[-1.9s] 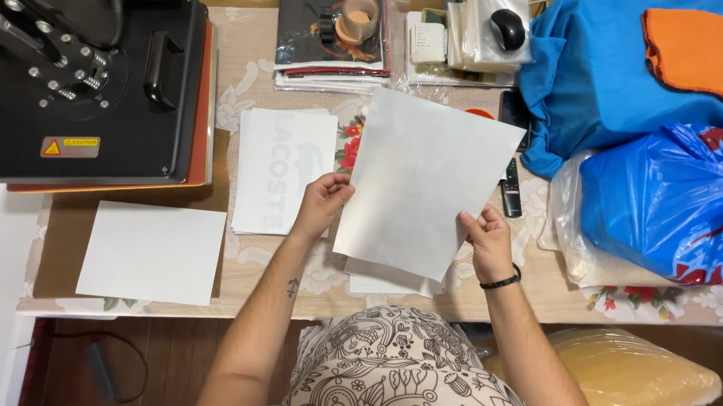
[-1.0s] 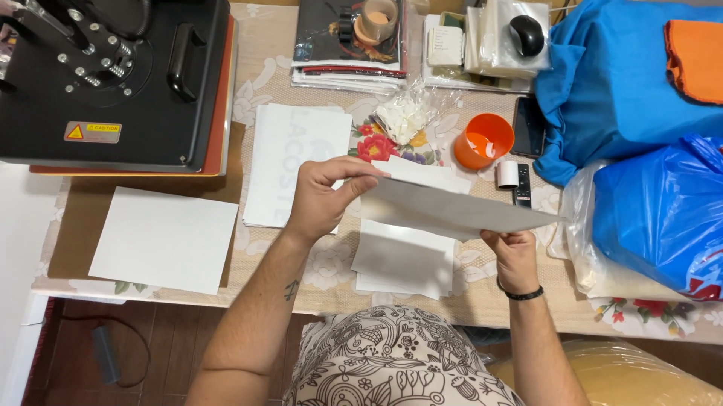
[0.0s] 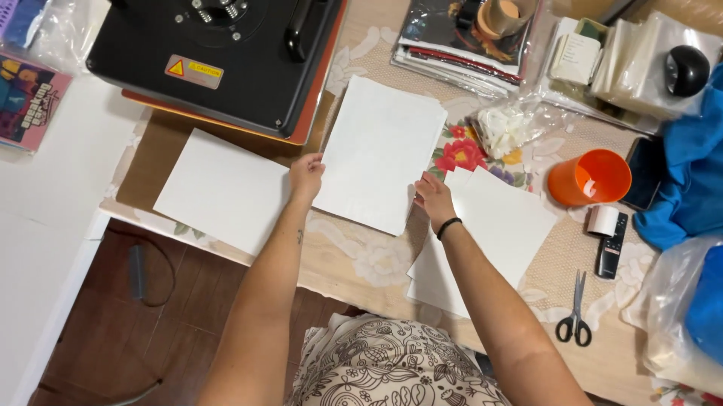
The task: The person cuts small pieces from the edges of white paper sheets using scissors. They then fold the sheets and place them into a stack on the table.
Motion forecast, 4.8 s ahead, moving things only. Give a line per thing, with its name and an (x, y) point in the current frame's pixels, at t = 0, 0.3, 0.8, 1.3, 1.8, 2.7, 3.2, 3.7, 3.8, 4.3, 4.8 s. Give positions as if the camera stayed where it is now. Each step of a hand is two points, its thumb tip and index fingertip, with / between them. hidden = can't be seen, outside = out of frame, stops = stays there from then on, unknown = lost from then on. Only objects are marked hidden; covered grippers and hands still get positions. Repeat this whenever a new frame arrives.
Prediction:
glossy white paper sheet: (224, 189) (224, 189) (224, 189) (224, 189) (224, 189) (245, 201) (354, 230) (442, 207) (439, 207) (464, 237) (465, 237)
left hand: (323, 166)/(323, 156) (327, 164)/(326, 154) (391, 190)/(388, 160) (321, 210)/(299, 183) (293, 239)/(275, 221) (291, 234)/(296, 221) (339, 277)/(324, 262) (398, 247)/(395, 231) (396, 240)/(394, 225) (432, 241)/(427, 226) (444, 238)/(427, 221)
right hand: (415, 181)/(425, 173) (417, 178)/(430, 171) (370, 227)/(390, 197) (458, 246)/(473, 227) (490, 274)/(521, 258) (423, 253)/(425, 234) (401, 223)/(403, 227) (496, 295)/(492, 284) (507, 300)/(500, 287) (498, 292)/(505, 289) (512, 257)/(524, 261)

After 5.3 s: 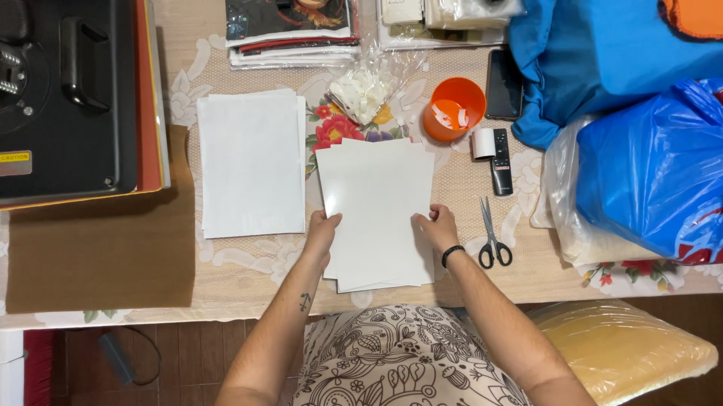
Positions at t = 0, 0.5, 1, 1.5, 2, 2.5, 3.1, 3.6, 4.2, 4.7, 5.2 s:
glossy white paper sheet: (373, 210) (373, 212) (388, 200) (394, 202) (385, 210) (403, 206) (425, 207) (379, 233) (376, 221) (361, 226) (340, 242)
stack of glossy white sheets: (377, 213) (375, 212) (379, 203) (380, 200) (370, 216) (387, 214) (409, 213) (378, 229) (376, 221) (362, 225) (340, 242)
left hand: (342, 215)/(335, 211) (339, 233)/(336, 218) (332, 230)/(329, 192) (341, 228)/(343, 227) (324, 216)/(331, 216) (333, 212)/(339, 196) (363, 219)/(357, 207) (335, 203)/(324, 193) (350, 212)/(319, 192) (331, 218)/(314, 192) (246, 298)/(254, 286)
right hand: (415, 216)/(433, 210) (407, 212)/(412, 205) (427, 190)/(417, 182) (431, 196)/(423, 187) (433, 207)/(427, 199) (445, 210)/(439, 202) (458, 214)/(449, 201) (420, 226)/(424, 207) (414, 210)/(435, 196) (398, 215)/(425, 198) (316, 254)/(332, 235)

